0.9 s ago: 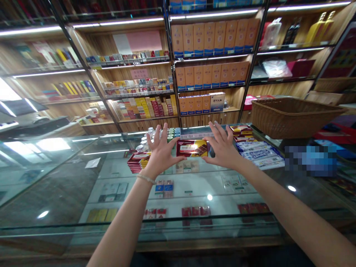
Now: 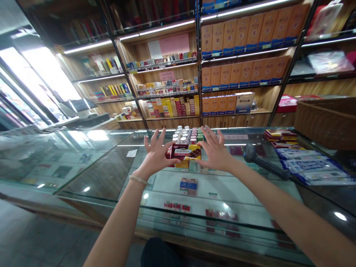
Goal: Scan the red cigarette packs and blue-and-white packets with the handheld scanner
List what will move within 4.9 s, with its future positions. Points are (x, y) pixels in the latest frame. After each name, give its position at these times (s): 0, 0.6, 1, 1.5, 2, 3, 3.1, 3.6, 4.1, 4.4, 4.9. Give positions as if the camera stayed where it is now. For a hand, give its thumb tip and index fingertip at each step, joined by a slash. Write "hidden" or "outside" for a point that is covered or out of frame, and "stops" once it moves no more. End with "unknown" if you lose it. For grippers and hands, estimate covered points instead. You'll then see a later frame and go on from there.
red and yellow flat pack: (185, 152) (177, 150) (177, 150) (177, 151) (173, 147) stops
left hand: (180, 160)/(175, 145) (171, 157)/(168, 146) (172, 157)/(169, 147) (171, 157)/(168, 147) (171, 157)/(164, 139) (202, 144)/(197, 124) (210, 144)/(204, 124) (230, 147)/(224, 129) (232, 151)/(232, 143) stops
right hand: (196, 160)/(198, 145) (183, 158)/(188, 148) (183, 158)/(188, 149) (182, 159)/(187, 148) (182, 161)/(184, 143) (213, 150)/(213, 130) (221, 149)/(221, 129) (246, 149)/(247, 131) (256, 147)/(254, 140) (257, 146)/(255, 140) (292, 127)/(289, 122)

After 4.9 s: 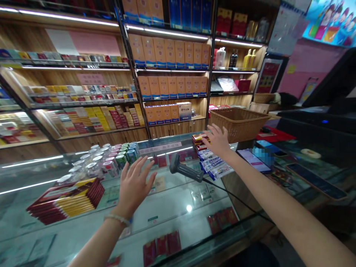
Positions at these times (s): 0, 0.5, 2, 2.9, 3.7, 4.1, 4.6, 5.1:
red and yellow flat pack: (200, 137) (200, 137) (202, 136) (202, 137) (179, 122) (163, 134) (156, 153) (156, 162)
left hand: (153, 172)/(154, 163) (152, 171)/(153, 161) (207, 146)/(196, 146) (207, 145)/(191, 138) (179, 139)/(161, 121) (158, 149)/(144, 133) (143, 167)/(137, 153) (143, 174)/(138, 161)
right hand: (203, 137)/(203, 133) (212, 142)/(212, 138) (209, 145)/(214, 146) (212, 136)/(211, 137) (191, 129)/(192, 121) (176, 141)/(179, 131) (170, 160)/(172, 150) (169, 167)/(171, 159)

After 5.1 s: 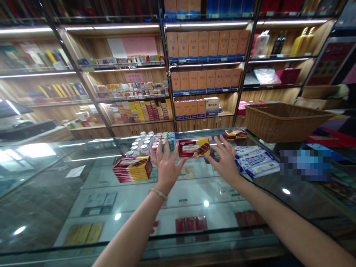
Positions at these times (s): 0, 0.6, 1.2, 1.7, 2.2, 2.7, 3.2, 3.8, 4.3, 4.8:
red and yellow flat pack: (194, 148) (197, 151) (198, 157) (195, 157) (191, 160) (192, 162) (195, 156) (196, 157) (195, 156) (191, 155)
left hand: (183, 157)/(178, 145) (186, 159)/(181, 147) (201, 170)/(189, 149) (196, 165)/(188, 149) (198, 168)/(190, 150) (200, 170)/(192, 150) (195, 170)/(177, 139) (188, 167)/(186, 149) (189, 166)/(187, 149) (185, 164)/(183, 149)
right hand: (206, 153)/(207, 147) (208, 150)/(210, 154) (206, 151)/(207, 155) (203, 154)/(205, 158) (209, 154)/(201, 146) (196, 169)/(194, 151) (204, 160)/(204, 147) (206, 161)/(204, 149) (206, 161)/(206, 145) (209, 166)/(216, 147)

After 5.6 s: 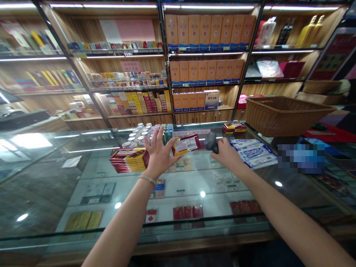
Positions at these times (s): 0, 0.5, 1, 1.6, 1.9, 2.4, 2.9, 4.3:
red and yellow flat pack: (186, 145) (180, 141) (179, 141) (178, 141) (179, 141) (180, 141) (182, 144) (183, 144)
gray handheld barcode scanner: (212, 143) (209, 142) (202, 150) (201, 151) (202, 151) (210, 141) (212, 144) (211, 148)
left hand: (181, 155)/(177, 140) (175, 152)/(169, 137) unknown
right hand: (213, 152)/(216, 146) (207, 152)/(211, 153) (202, 160)/(202, 160) (203, 163)/(203, 163) (203, 163)/(202, 160) (211, 151)/(213, 144) (212, 153)/(215, 145) (212, 155)/(215, 149)

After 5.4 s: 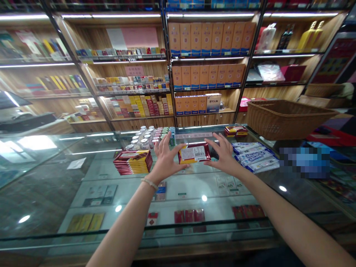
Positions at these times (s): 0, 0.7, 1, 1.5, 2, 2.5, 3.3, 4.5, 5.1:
red and yellow flat pack: (194, 154) (196, 156) (198, 157) (205, 153) (199, 152) (195, 153) (197, 149) (186, 152) (145, 174)
left hand: (188, 164)/(184, 147) (191, 168)/(188, 150) (194, 169)/(191, 151) (196, 171)/(191, 146) (199, 158)/(192, 156) (187, 153)/(186, 156) (185, 150)/(182, 148) (171, 162)/(171, 142) (133, 183)/(132, 161)
right hand: (204, 161)/(204, 142) (199, 167)/(200, 146) (198, 169)/(199, 147) (203, 161)/(205, 143) (198, 161)/(199, 146) (199, 161)/(201, 141) (206, 156)/(209, 141) (197, 160)/(200, 142) (160, 182)/(164, 160)

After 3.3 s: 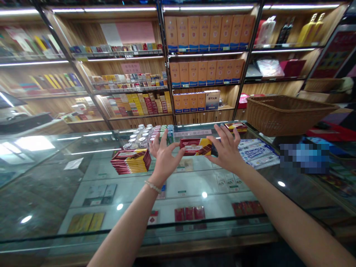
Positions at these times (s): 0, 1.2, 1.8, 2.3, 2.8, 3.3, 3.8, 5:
red and yellow flat pack: (196, 147) (185, 149) (147, 171) (134, 188) (132, 189) (132, 187) (132, 186) (122, 183)
left hand: (184, 148)/(181, 146) (169, 160)/(169, 140) (131, 183)/(129, 160) (116, 202)/(120, 181) (116, 203)/(120, 183) (113, 196)/(112, 191) (114, 192)/(112, 190) (180, 164)/(175, 140)
right hand: (205, 154)/(208, 139) (196, 158)/(198, 139) (158, 181)/(162, 158) (139, 200)/(147, 178) (139, 198)/(148, 179) (143, 195)/(147, 183) (143, 191)/(146, 181) (197, 158)/(197, 139)

